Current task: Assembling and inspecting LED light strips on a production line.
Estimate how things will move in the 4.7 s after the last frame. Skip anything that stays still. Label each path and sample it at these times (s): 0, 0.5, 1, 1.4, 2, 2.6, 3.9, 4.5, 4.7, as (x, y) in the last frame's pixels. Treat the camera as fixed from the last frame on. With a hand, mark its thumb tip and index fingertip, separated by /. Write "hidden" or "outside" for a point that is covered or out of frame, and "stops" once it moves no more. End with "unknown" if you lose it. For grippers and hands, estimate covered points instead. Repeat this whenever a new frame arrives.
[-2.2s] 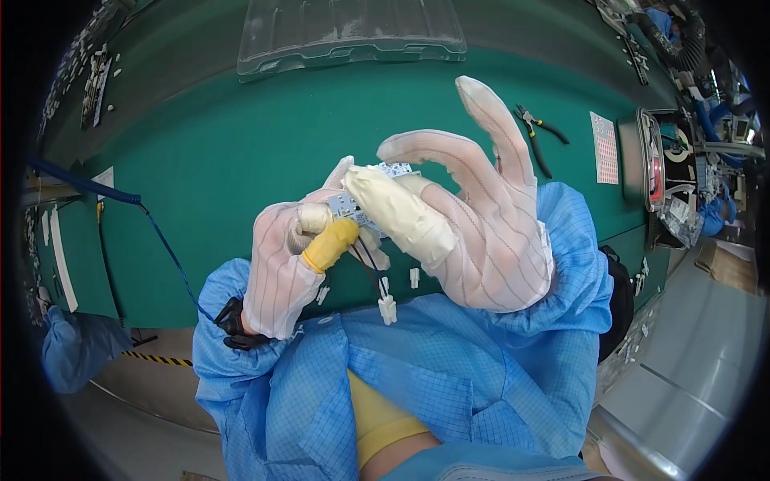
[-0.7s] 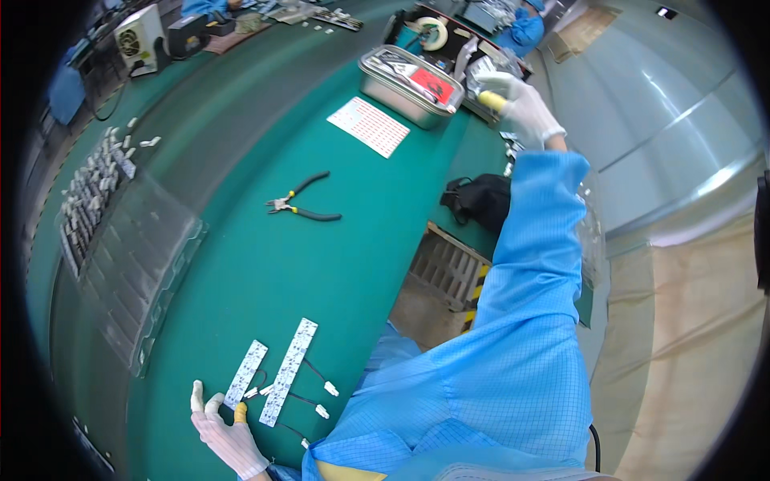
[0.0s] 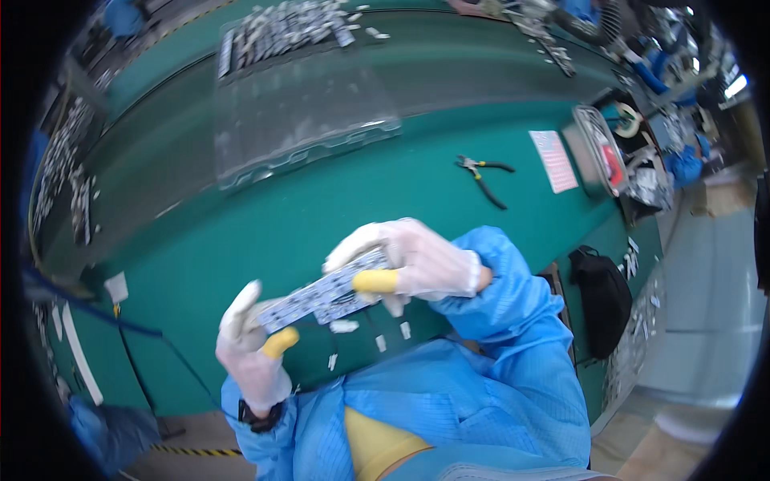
medium LED circuit board with wires: (322, 292) (347, 271) (338, 283) (333, 283) (319, 285) (315, 289) (306, 285) (305, 288) (305, 277)
left hand: (290, 326)/(256, 291) (313, 318)/(284, 274) (302, 326)/(276, 285) (293, 324)/(275, 284) (266, 309)/(256, 273) (270, 321)/(247, 283) (279, 308)/(260, 273) (266, 286)/(253, 259) (262, 297)/(241, 260)
right hand: (355, 287)/(335, 268) (396, 246)/(378, 222) (395, 254)/(377, 229) (395, 262)/(372, 235) (382, 281)/(356, 247) (382, 279)/(353, 245) (374, 253)/(356, 229) (369, 290)/(340, 252) (368, 257)/(346, 232)

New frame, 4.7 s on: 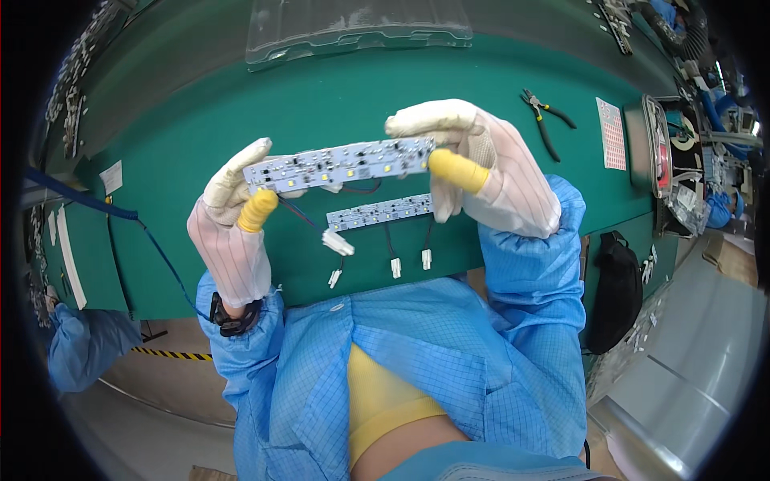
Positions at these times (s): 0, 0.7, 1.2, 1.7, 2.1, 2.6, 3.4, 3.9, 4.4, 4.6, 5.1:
medium LED circuit board with wires: (339, 165) (351, 171) (299, 174) (191, 189) stops
long LED circuit board with wires: (383, 212) (383, 212) (383, 212) (402, 212) (371, 174) (366, 178) (345, 173) (349, 170) (345, 168) (346, 164) (347, 154)
left hand: (271, 187)/(254, 141) (268, 171)/(280, 147) (238, 189)/(245, 157) (278, 196)/(269, 159) (253, 239)/(290, 153) (297, 237)/(276, 184) (231, 209)/(223, 169) (213, 191)/(217, 155) (219, 202)/(207, 165) (233, 211)/(223, 166) (246, 201)/(231, 153)
right hand: (430, 157)/(400, 125) (440, 134)/(414, 165) (420, 228)/(412, 147) (469, 213)/(456, 182) (507, 154)/(506, 122) (515, 133)/(489, 107) (475, 150)/(455, 121) (474, 169)/(441, 133) (484, 161)/(457, 119) (490, 140)/(464, 108) (489, 130)/(459, 101)

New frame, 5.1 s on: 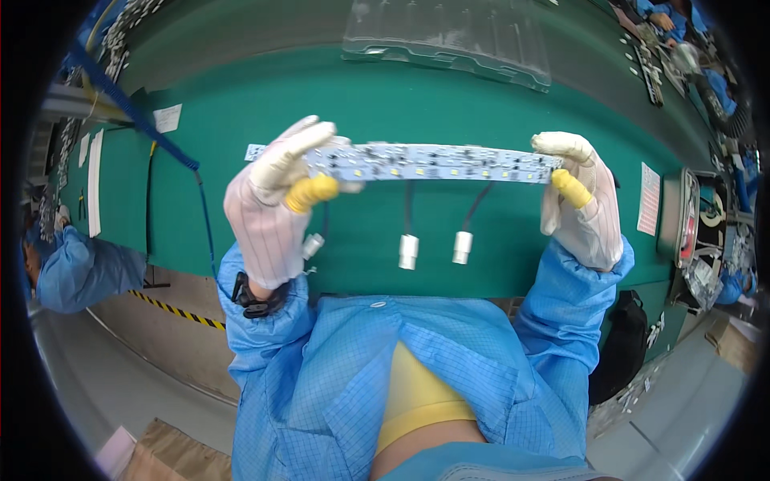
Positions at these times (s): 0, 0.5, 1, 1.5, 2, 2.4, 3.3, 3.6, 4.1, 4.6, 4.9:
long LED circuit board with wires: (436, 162) (440, 167) (436, 161) (440, 174) (436, 156) (431, 168) (314, 131) (321, 130) stops
bunch of wired LED boards: (650, 75) (650, 75) (650, 75) (650, 75) (650, 75) (650, 75) (650, 75) (650, 75) (619, 39) (573, 45) (456, 171)
left hand: (340, 178)/(330, 129) (345, 184)/(344, 141) (334, 173)/(329, 125) (317, 136)/(314, 115) (336, 177)/(356, 149) (301, 141)/(317, 127) (219, 141)/(221, 120) (206, 154)/(195, 131) (211, 152)/(200, 127) (195, 151)/(187, 133) (271, 170)/(275, 132)
right hand: (563, 174)/(541, 142) (566, 168)/(538, 138) (563, 174)/(540, 141) (559, 225)/(519, 166) (580, 168)/(530, 131) (587, 192)/(522, 169) (476, 132)/(459, 101) (615, 71)/(652, 68) (598, 56)/(604, 45) (551, 77)/(539, 57) (483, 188)/(457, 161)

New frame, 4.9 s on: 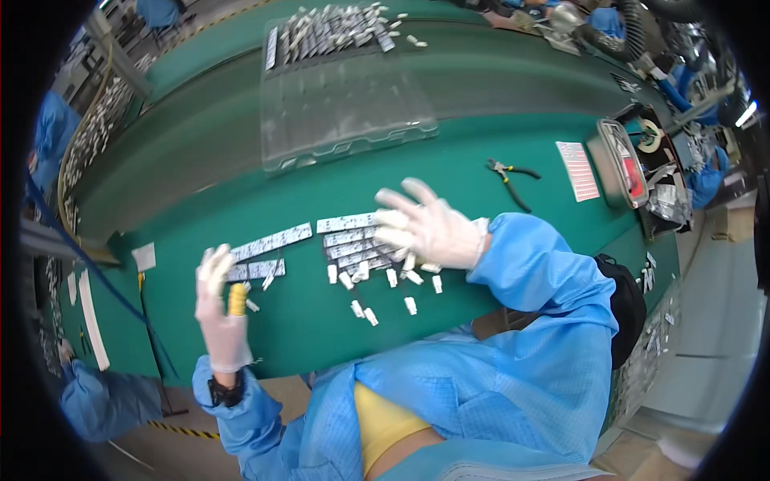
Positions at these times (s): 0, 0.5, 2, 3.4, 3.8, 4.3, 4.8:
bunch of wired LED boards: (363, 243) (370, 259) stops
medium LED circuit board with wires: (351, 222) (350, 224) (362, 251) (346, 248) (344, 249) (341, 251) (338, 251)
left hand: (239, 286)/(232, 257) (275, 280)/(278, 233) (331, 287)/(315, 250) (307, 268)/(291, 238) (312, 282)/(293, 245) (305, 280)/(290, 240) (289, 267)/(286, 240)
right hand: (409, 242)/(376, 231) (382, 221)/(363, 200) (424, 227)/(407, 204) (414, 241)/(397, 212) (412, 233)/(393, 209) (414, 235)/(391, 208) (414, 239)/(389, 214)

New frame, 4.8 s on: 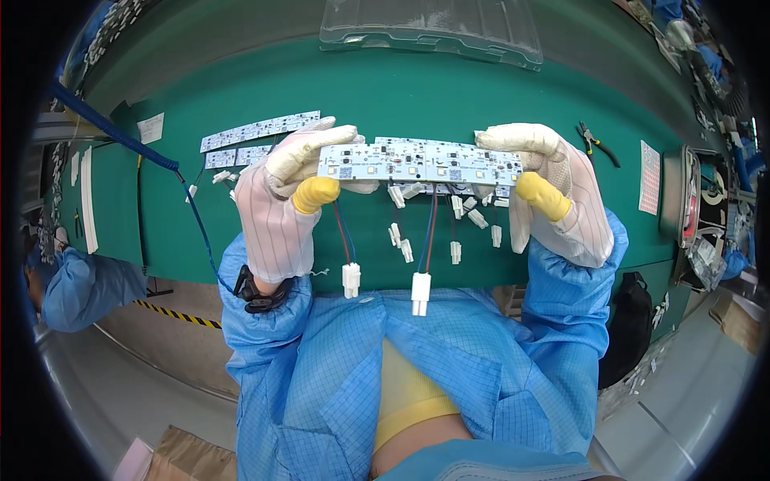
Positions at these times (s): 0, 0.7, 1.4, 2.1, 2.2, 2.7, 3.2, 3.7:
medium LED circuit board with wires: (421, 162) (410, 162) (412, 161) (249, 119) stops
short LED circuit board with wire: (484, 138) (484, 138) (484, 138) (500, 140) (496, 149) (499, 136) (439, 206) (435, 193)
left hand: (335, 163)/(337, 125) (343, 197)/(350, 135) (329, 156)/(335, 131) (203, 119)/(203, 104) (252, 117)/(248, 91) (389, 188)/(389, 141) (432, 244)/(420, 152) (419, 234)/(411, 170)
right hand: (517, 182)/(490, 137) (498, 155)/(474, 127) (515, 139)/(481, 168) (507, 131)/(503, 116) (507, 118)/(502, 114) (508, 141)/(509, 126) (456, 225)/(446, 150) (476, 203)/(456, 161)

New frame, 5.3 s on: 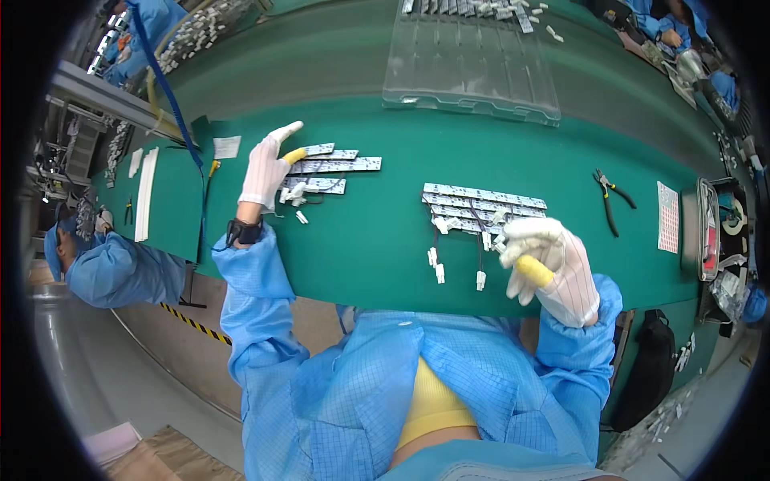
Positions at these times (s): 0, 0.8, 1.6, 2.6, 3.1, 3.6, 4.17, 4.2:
long LED circuit board with wires: (485, 195) (485, 195) (485, 195) (485, 195) (485, 195) (485, 195) (482, 189) (475, 182)
left hand: (296, 150)/(298, 126) (277, 42)/(268, 29) (341, 205)/(347, 167) (339, 212)/(344, 174) (334, 201)/(345, 162) (351, 221)/(359, 187) (329, 193)/(345, 148) (329, 183)/(343, 135)
right hand: (519, 257)/(513, 228) (503, 338)/(489, 333) (506, 238)/(508, 232) (432, 256)/(432, 251) (492, 311)/(493, 304) (547, 201)/(539, 195) (524, 183)/(521, 176) (532, 169)/(524, 166)

